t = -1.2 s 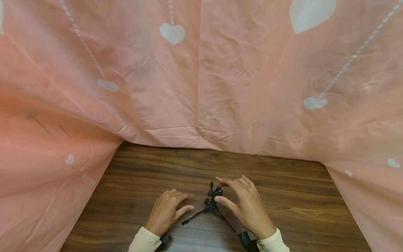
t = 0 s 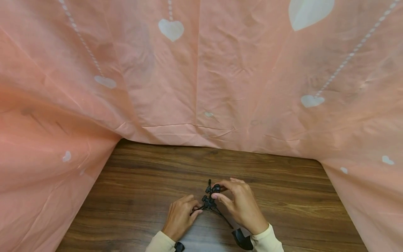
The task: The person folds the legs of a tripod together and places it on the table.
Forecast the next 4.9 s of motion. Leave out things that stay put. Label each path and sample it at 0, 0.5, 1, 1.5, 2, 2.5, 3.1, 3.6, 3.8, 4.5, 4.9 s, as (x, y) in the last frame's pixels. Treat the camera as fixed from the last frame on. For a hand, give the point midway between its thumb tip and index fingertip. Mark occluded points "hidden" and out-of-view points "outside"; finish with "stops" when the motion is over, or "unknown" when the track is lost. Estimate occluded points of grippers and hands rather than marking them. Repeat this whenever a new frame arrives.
left hand: (205, 210) (205, 210) (206, 209) (206, 208) (207, 206) (207, 205) (207, 203) (205, 205) (199, 200) (209, 184) (222, 186)
right hand: (215, 193) (215, 192) (215, 192) (214, 192) (213, 192) (212, 192) (211, 192) (213, 192) (218, 193) (224, 201) (221, 206)

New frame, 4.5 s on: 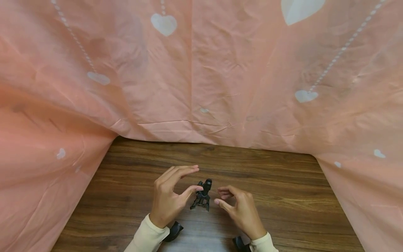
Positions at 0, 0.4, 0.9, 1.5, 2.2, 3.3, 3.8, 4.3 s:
left hand: (204, 179) (217, 181) (219, 184) (218, 186) (217, 187) (213, 184) stops
right hand: (220, 196) (217, 201) (214, 205) (212, 206) (211, 206) (216, 205) stops

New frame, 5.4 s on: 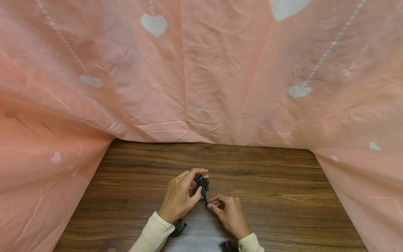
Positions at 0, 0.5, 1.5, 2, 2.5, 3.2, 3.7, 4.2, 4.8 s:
black mini tripod: (203, 191) (203, 193) (202, 192) (201, 192) (200, 193) (199, 191) (199, 189) (198, 182) (195, 181)
left hand: (208, 180) (211, 179) (210, 181) (209, 181) (211, 179) (205, 183) (201, 181) (193, 174) (187, 173)
right hand: (212, 204) (211, 204) (209, 202) (208, 201) (210, 202) (213, 202) (215, 201) (216, 194) (214, 192)

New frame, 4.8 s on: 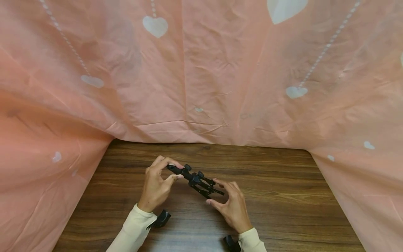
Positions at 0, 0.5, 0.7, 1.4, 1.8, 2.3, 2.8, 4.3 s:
black mini tripod: (195, 180) (193, 180) (191, 180) (190, 179) (192, 179) (194, 181) (193, 185) (193, 200)
left hand: (187, 171) (182, 171) (181, 171) (177, 172) (177, 174) (178, 178) (178, 184) (180, 197)
right hand: (213, 191) (211, 191) (212, 190) (218, 188) (223, 187) (226, 186) (225, 191) (220, 204)

